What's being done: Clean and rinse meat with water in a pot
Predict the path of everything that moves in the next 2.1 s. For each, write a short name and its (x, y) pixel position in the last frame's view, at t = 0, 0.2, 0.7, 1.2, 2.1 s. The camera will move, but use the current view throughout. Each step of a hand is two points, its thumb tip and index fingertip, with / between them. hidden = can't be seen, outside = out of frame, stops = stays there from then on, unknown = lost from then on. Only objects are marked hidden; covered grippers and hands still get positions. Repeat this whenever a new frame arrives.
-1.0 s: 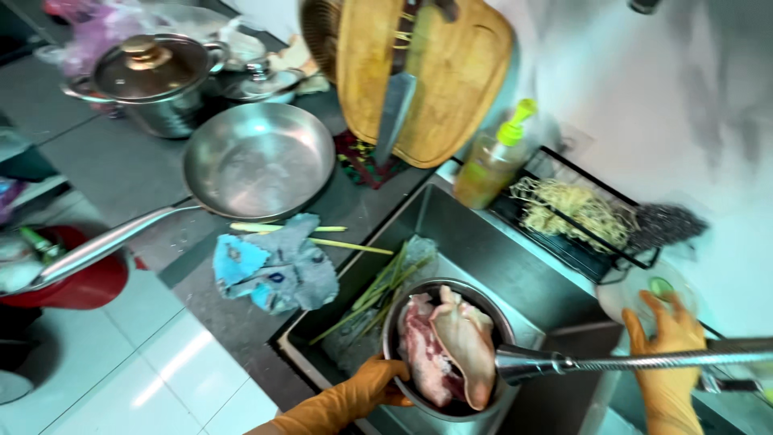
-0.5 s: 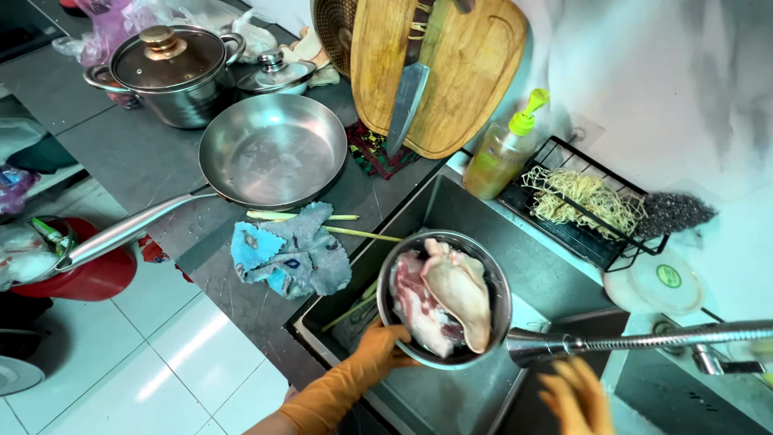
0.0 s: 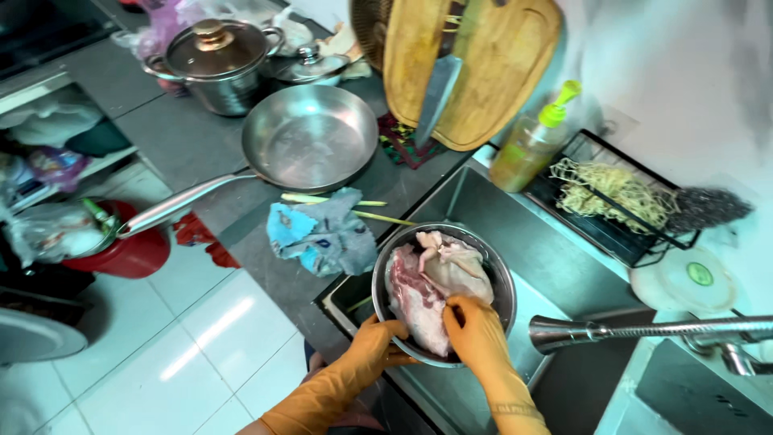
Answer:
steel pot with raw pork: (443, 295) (438, 293) (447, 293) (473, 308) (465, 311)
pale raw pig ear: (458, 273) (443, 270) (460, 279) (490, 288) (480, 298)
left hand: (403, 337)/(405, 318) (396, 337)/(399, 317) (393, 334)/(402, 313) (414, 345)/(421, 321) (408, 343)/(416, 320)
right hand: (446, 313)/(446, 307) (456, 313)/(449, 300) (503, 331)/(514, 312) (450, 318)/(444, 314) (501, 365)/(504, 351)

